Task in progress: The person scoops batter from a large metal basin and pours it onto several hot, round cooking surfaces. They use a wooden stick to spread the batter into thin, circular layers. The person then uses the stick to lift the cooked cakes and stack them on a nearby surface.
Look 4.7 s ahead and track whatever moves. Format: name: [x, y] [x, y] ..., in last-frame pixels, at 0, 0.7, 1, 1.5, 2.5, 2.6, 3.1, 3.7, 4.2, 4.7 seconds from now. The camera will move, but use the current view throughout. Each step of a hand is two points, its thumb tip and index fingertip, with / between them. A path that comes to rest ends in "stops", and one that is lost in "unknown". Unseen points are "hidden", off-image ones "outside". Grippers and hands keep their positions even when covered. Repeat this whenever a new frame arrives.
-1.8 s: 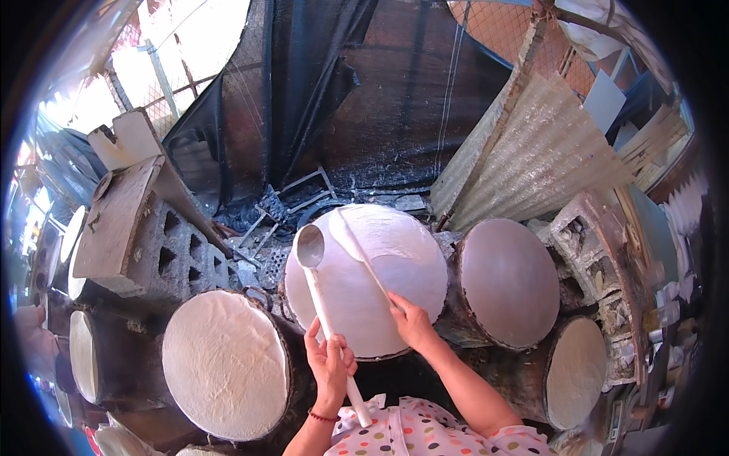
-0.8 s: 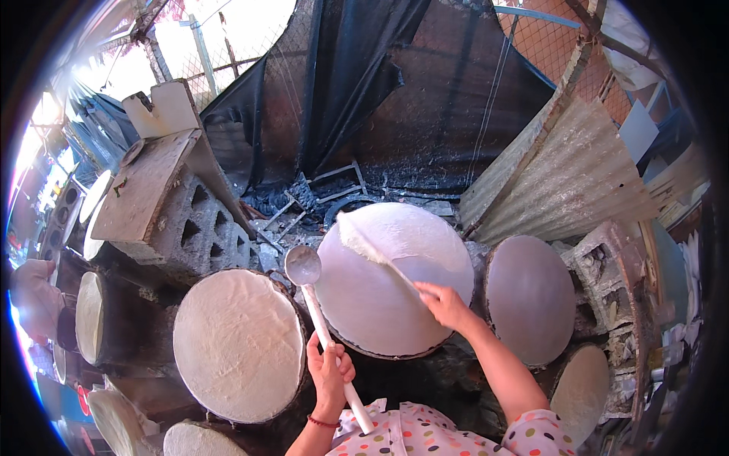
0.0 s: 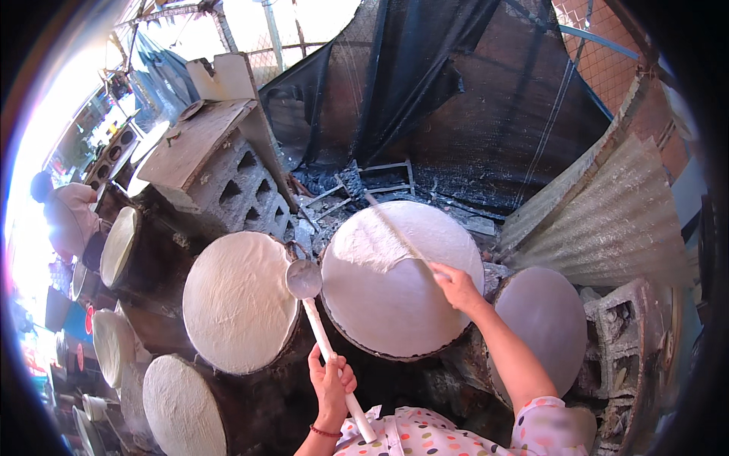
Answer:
metal ladle with white handle: [323, 341] [326, 362] [332, 360] [333, 370] [243, 388] [245, 390] [260, 399] [288, 399] [299, 399] [301, 390]
flat wooden spreading stick: [410, 246] [394, 290] [386, 284] [393, 315] [333, 344] [346, 362] [351, 368] [415, 373] [446, 349] [461, 327]
left hand: [335, 354]/[326, 343] [341, 376]/[328, 365] [346, 374]/[332, 364] [348, 383]/[335, 372] [250, 403]/[245, 389] [252, 406]/[248, 391] [264, 415]/[262, 399] [292, 415]/[289, 400] [305, 412]/[301, 396] [309, 407]/[303, 390]
right hand: [437, 278]/[433, 267] [448, 307]/[437, 294] [436, 303]/[426, 292] [451, 328]/[440, 318] [327, 359]/[324, 353] [342, 378]/[337, 374] [358, 395]/[356, 394] [417, 402]/[417, 403] [451, 385]/[453, 386] [465, 361]/[468, 361]

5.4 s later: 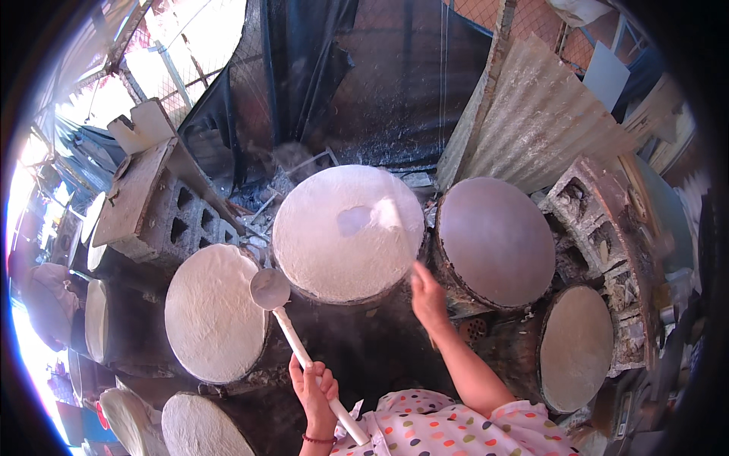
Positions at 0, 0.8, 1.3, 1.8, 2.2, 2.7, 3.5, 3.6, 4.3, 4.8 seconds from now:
metal ladle with white handle: [298, 349] [296, 354] [326, 271] [339, 290] [328, 318] [220, 412] [186, 425] [183, 425] outside outside
flat wooden spreading stick: [412, 259] [374, 270] [393, 259] [361, 260] [372, 315] [306, 302] [217, 228] [205, 224] [195, 207] [182, 396]
thin round cake: [215, 312] [215, 312] [215, 312] [215, 312] [215, 312] [215, 312] [236, 308] [233, 308] [215, 296] [215, 307]
left hand: [310, 363]/[302, 351] [307, 367]/[299, 355] [338, 279]/[320, 264] [330, 285]/[337, 292] [322, 319]/[329, 322] [220, 418]/[219, 409] [192, 437]/[190, 430] [189, 436]/[188, 429] outside outside
right hand: [414, 277]/[415, 263] [385, 299]/[385, 285] [426, 283]/[417, 269] [388, 296]/[382, 281] [399, 333]/[391, 318] [329, 344]/[323, 343] [246, 248]/[255, 240] [239, 246]/[247, 240] [231, 241]/[237, 233] [211, 401]/[205, 399]

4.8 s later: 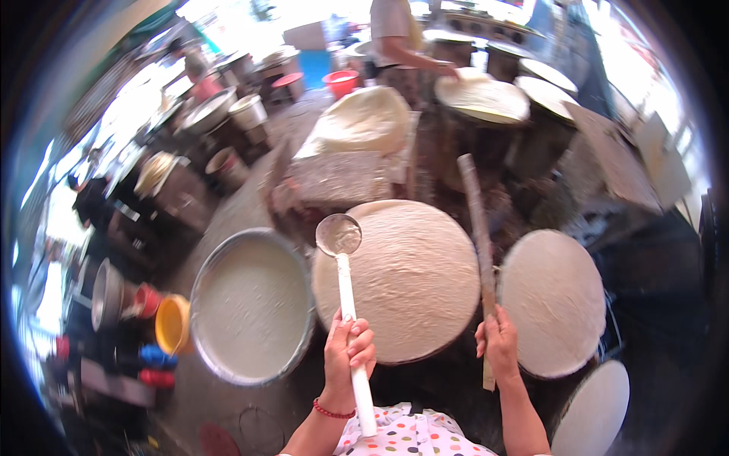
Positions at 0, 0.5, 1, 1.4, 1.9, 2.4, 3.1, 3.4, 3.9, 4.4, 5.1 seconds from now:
metal ladle with white handle: [349, 312] [245, 380] [261, 381] [232, 367] [136, 327] [247, 312] outside outside outside outside outside
flat wooden spreading stick: [485, 268] [298, 343] [295, 358] [279, 363] [190, 302] [338, 330] outside outside outside outside outside
left hand: [347, 318]/[349, 309] [246, 380]/[245, 374] [264, 383]/[263, 376] [228, 368]/[231, 375] [137, 339]/[136, 320] [225, 333]/[223, 348] unknown
right hand: [490, 316]/[485, 302] [331, 352]/[321, 347] [317, 372]/[314, 368] [288, 373]/[287, 371] [227, 337]/[214, 319] [360, 361]/[354, 350] outside outside outside outside outside

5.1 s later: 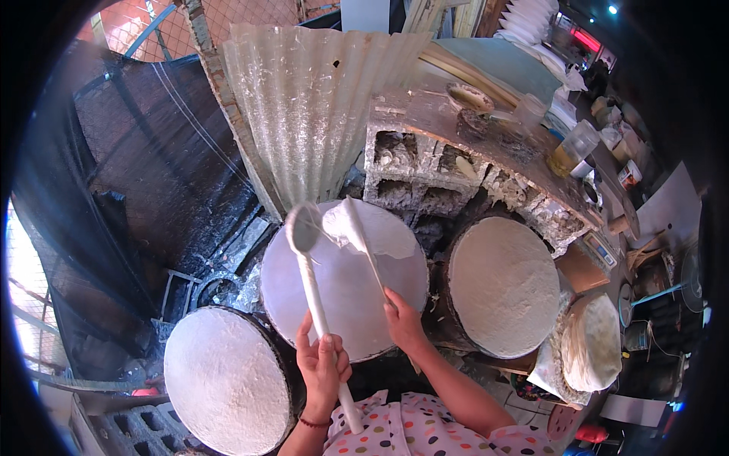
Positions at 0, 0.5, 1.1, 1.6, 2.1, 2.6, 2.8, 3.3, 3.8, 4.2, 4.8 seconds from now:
metal ladle with white handle: [318, 310] [313, 320] [279, 338] [279, 349] [287, 371] [313, 395] [319, 397] [330, 402] [342, 412] [338, 411] outside
flat wooden spreading stick: [377, 275] [398, 264] [367, 252] [357, 247] [330, 264] [334, 291] [333, 247] [327, 268] [341, 303] [363, 316] [291, 354]
left hand: [327, 334]/[314, 313] [326, 331]/[331, 323] [301, 336]/[313, 341] [313, 354]/[313, 337] [316, 368]/[313, 351] [341, 387]/[331, 371] [350, 387]/[337, 372] [360, 391]/[345, 375] [372, 401]/[356, 387] [370, 404]/[356, 386] outside/[306, 449]
right hand: [387, 304]/[386, 288] [405, 293]/[404, 278] [388, 278]/[383, 267] [380, 270]/[375, 258] [373, 281]/[364, 270] [381, 297]/[369, 287] [369, 262]/[358, 253] [369, 273]/[357, 266] [383, 299]/[370, 293] [415, 330]/[402, 316] [300, 369]/[296, 361]

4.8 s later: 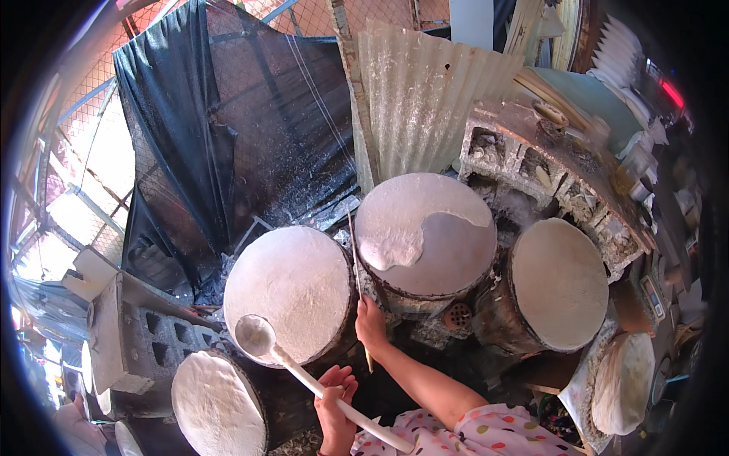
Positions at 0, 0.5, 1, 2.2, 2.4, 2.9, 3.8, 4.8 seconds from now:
metal ladle with white handle: [312, 383] [309, 393] [314, 400] [368, 389] [370, 387] [377, 377] [379, 362] [379, 292]
flat wooden spreading stick: [359, 285] [388, 313] [413, 326] [474, 297] [466, 301] [477, 275] [484, 277] [469, 259]
left hand: [338, 387]/[337, 368] [333, 399]/[335, 379] [337, 408]/[340, 387] [392, 394]/[395, 373] [395, 391]/[396, 371] [400, 381]/[400, 362] [400, 366]/[401, 346] [398, 296]/[390, 283]
right hand: [361, 300]/[360, 294] [381, 337]/[374, 334] [413, 346]/[408, 345] [479, 325]/[477, 330] [484, 333]/[486, 335] [489, 311]/[493, 313] [480, 292]/[483, 280] [477, 276]/[470, 268]

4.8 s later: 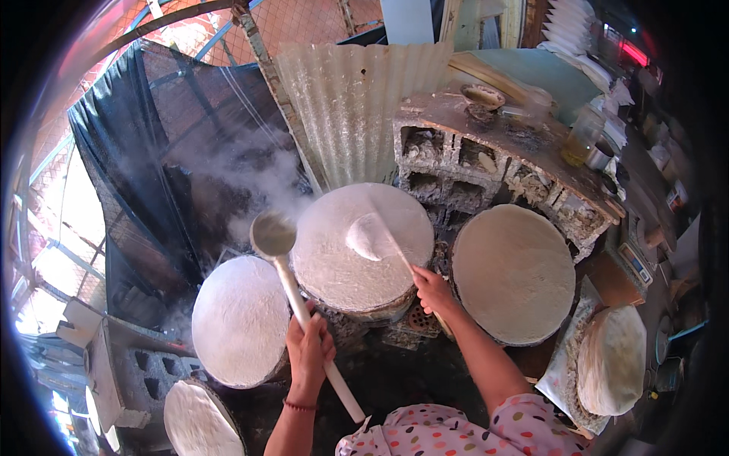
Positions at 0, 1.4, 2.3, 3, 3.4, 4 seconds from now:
metal ladle with white handle: [302, 313] [309, 404] outside outside stops
flat wooden spreading stick: [408, 264] [359, 343] outside outside outside outside
left hand: [318, 317]/[313, 304] [316, 400]/[304, 387] outside outside outside outside
right hand: [417, 280]/[411, 272] [415, 360]/[404, 349] outside outside outside outside

